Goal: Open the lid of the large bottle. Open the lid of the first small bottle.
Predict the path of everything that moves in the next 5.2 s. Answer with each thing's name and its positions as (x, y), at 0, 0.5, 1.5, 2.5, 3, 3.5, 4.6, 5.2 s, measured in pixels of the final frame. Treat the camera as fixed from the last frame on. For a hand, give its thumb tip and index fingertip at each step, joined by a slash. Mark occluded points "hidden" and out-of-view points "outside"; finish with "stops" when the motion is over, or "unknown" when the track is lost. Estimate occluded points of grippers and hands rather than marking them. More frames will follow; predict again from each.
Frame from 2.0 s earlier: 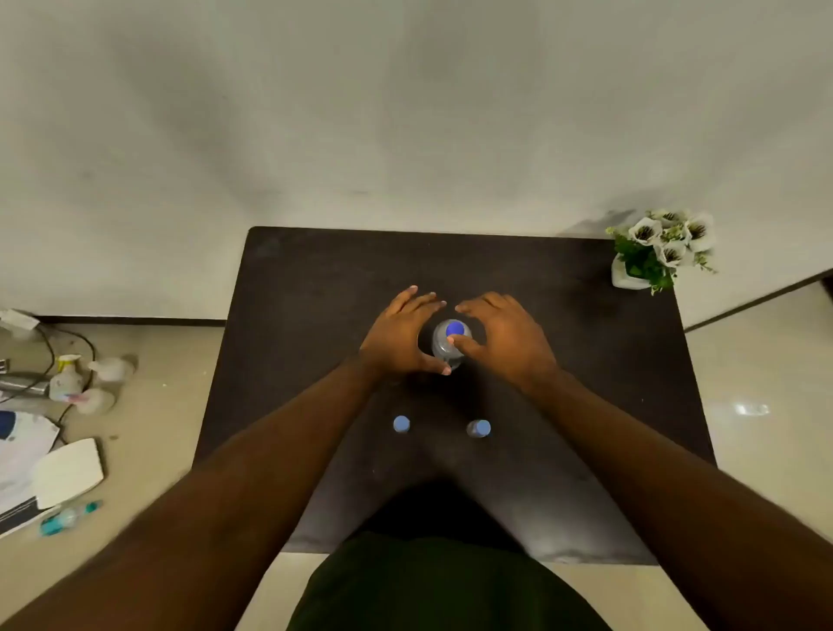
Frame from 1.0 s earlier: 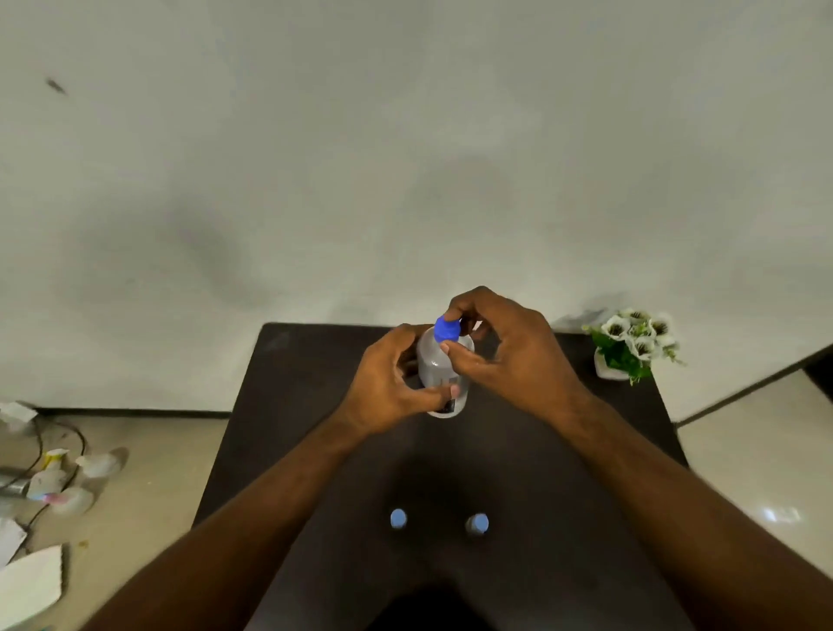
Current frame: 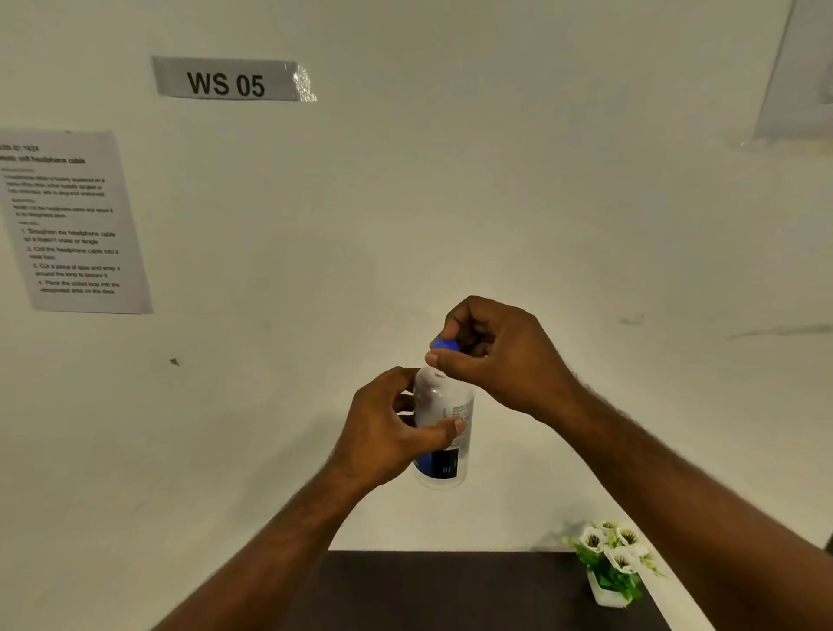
large clear plastic bottle: (444, 424) (453, 413) (426, 517) outside outside outside stops
dark blue bottle cap: (445, 349) (453, 335) (480, 460) outside outside outside hidden hidden
small clear bottle: outside outside outside outside outside outside outside (391, 455)
light blue small cap: outside outside outside outside outside outside outside (389, 412)
left hand: (459, 418)/(430, 375) (469, 408)/(438, 363) (442, 528)/(417, 471) outside outside outside outside (399, 445)/(394, 441)
right hand: (428, 357)/(447, 341) (441, 345)/(461, 325) (477, 469)/(476, 443) outside outside outside outside (378, 415)/(390, 411)

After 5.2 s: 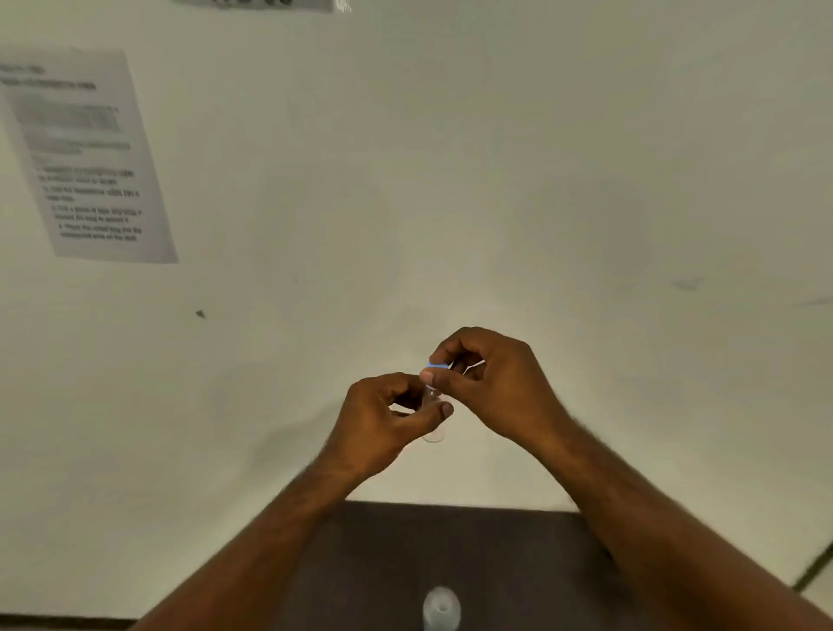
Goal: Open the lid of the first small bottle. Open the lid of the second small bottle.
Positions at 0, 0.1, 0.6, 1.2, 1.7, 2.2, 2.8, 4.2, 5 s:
small clear bottle: (433, 414) (440, 391) (508, 301) (532, 290) (524, 288) (523, 300) (477, 397) outside outside
light blue small cap: (437, 370) (446, 342) (513, 252) (546, 223) (530, 229) (535, 233) (548, 318) outside outside
left hand: (446, 404)/(440, 400) (455, 376)/(450, 372) (520, 282)/(510, 297) (547, 271)/(539, 279) (541, 272)/(537, 274) (538, 283)/(534, 288) (489, 402)/(486, 378) outside outside
right hand: (427, 372)/(438, 368) (433, 344)/(445, 338) (506, 231)/(514, 229) (535, 216)/(552, 206) (542, 225)/(528, 200) (525, 231)/(534, 177) (541, 334)/(544, 305) outside outside

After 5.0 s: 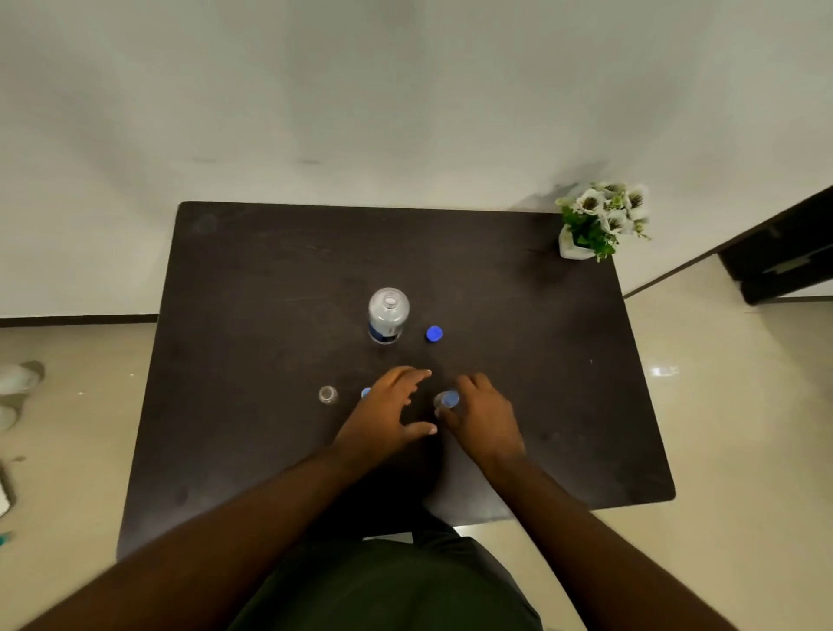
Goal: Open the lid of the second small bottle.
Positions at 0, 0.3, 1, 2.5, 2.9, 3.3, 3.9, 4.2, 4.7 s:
small clear bottle: (441, 403) (441, 401) (551, 30) hidden hidden hidden hidden hidden (480, 296)
light blue small cap: (450, 398) (455, 393) outside hidden hidden hidden hidden hidden (533, 264)
left hand: (435, 429)/(428, 369) (447, 421)/(437, 372) (629, 7)/outside unknown
right hand: (440, 409)/(452, 386) (446, 399)/(453, 390) outside unknown

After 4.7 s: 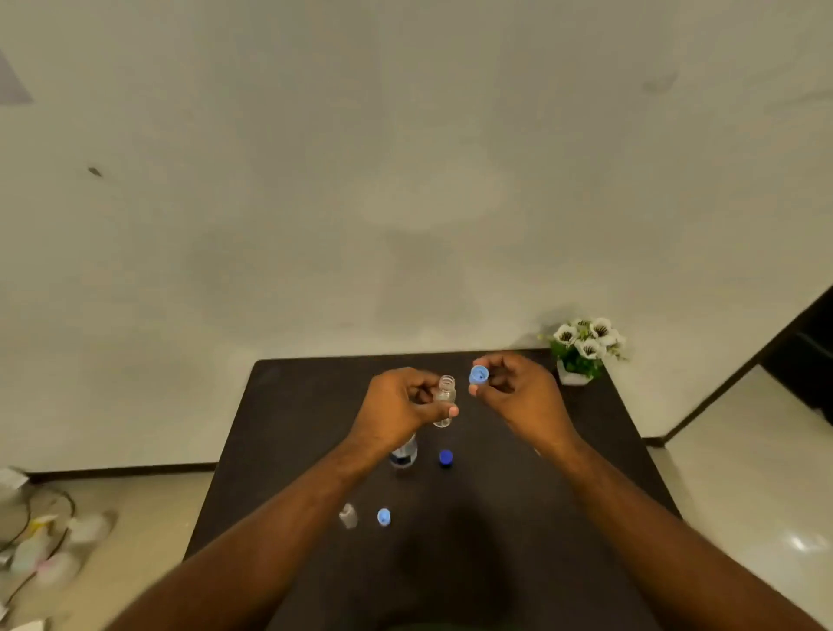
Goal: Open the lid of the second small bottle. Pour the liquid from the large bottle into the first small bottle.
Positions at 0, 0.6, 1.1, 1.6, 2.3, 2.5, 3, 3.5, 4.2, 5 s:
large clear plastic bottle: (404, 451) (404, 451) (404, 451) (404, 451) (404, 451) (404, 451) (404, 439) (399, 421) (411, 402) (473, 165)
small clear bottle: (349, 517) (349, 517) (349, 517) (349, 517) (349, 517) (349, 517) (349, 517) (349, 517) (349, 431) (381, 201)
small clear bottle: (444, 401) (433, 501) (429, 506) (428, 507) (428, 507) (428, 507) (428, 507) (428, 507) (428, 507) hidden
light blue small cap: (479, 375) (463, 503) (462, 513) (461, 514) (461, 514) (461, 514) (461, 514) (461, 514) (461, 514) hidden
left hand: (455, 416)/(446, 390) (439, 509)/(437, 501) (431, 517)/(430, 503) (432, 530)/(404, 481) (323, 472)/(318, 463) (318, 483)/(321, 464) (331, 543)/(337, 501) (345, 538)/(345, 497) (352, 442)/(352, 427) (389, 205)/(386, 178)
right hand: (474, 389)/(477, 368) (466, 513)/(458, 502) (469, 527)/(460, 510) (476, 523)/(470, 489) (370, 521)/(369, 487) (368, 504)/(377, 471) (374, 449)/(413, 430) (373, 425)/(407, 406) (379, 414)/(413, 371) (425, 220)/(475, 98)

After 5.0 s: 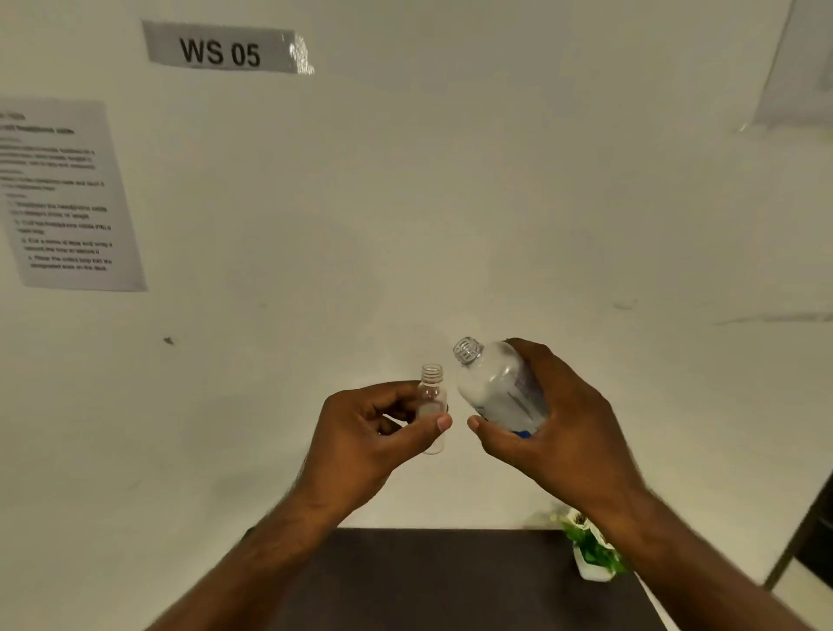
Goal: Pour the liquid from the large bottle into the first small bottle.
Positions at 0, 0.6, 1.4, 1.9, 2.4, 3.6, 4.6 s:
large clear plastic bottle: (502, 386) (537, 363) (529, 361) (530, 351) (527, 346) (526, 335) (523, 331)
small clear bottle: (432, 409) (460, 392) (454, 396) (452, 398) (452, 396) (454, 391) (450, 386)
left hand: (441, 416)/(437, 392) (473, 399)/(464, 372) (471, 403)/(457, 378) (467, 407)/(457, 380) (467, 404)/(456, 380) (466, 397)/(456, 377) (462, 393)/(454, 372)
right hand: (469, 430)/(504, 345) (516, 414)/(530, 318) (513, 412)/(518, 317) (527, 399)/(512, 309) (528, 388)/(506, 305) (533, 373)/(502, 298) (531, 368)/(499, 292)

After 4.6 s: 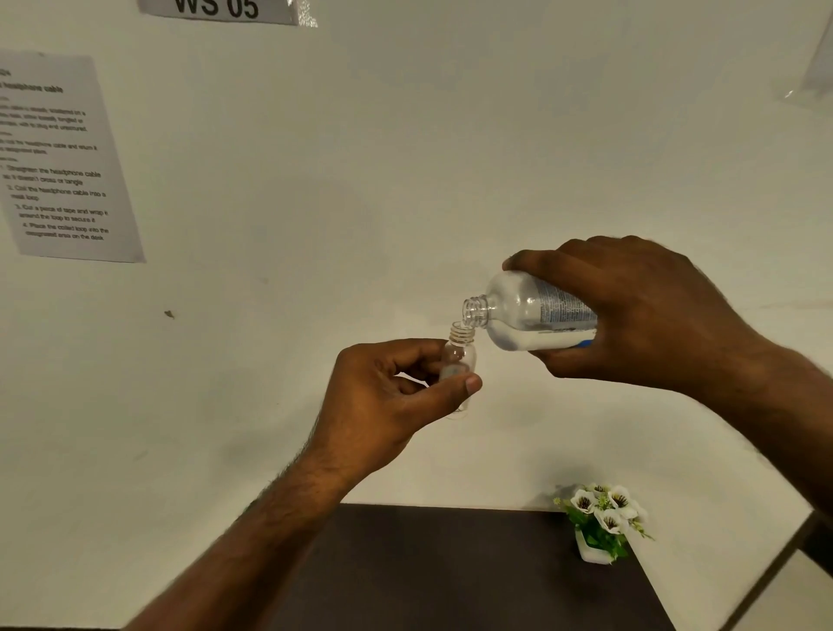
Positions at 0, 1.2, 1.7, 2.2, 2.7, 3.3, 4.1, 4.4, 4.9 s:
large clear plastic bottle: (538, 311) (533, 306) (533, 306) (534, 306) (535, 304) (534, 304) (515, 339) (485, 413) (420, 548)
small clear bottle: (457, 368) (452, 367) (451, 366) (451, 365) (452, 364) (451, 365) (440, 376) (402, 424) (345, 607)
left hand: (469, 376)/(461, 354) (464, 375)/(457, 352) (464, 373)/(454, 352) (464, 373)/(456, 350) (464, 372)/(457, 349) (465, 374)/(458, 348) (452, 385)/(445, 361) (412, 437)/(408, 414) (353, 629)/(352, 592)
right hand: (545, 351)/(513, 267) (544, 347)/(508, 262) (543, 347)/(508, 262) (542, 345)/(508, 261) (543, 343)/(509, 260) (543, 344)/(509, 260) (506, 388)/(503, 293) (459, 455)/(480, 378) (397, 572)/(419, 518)

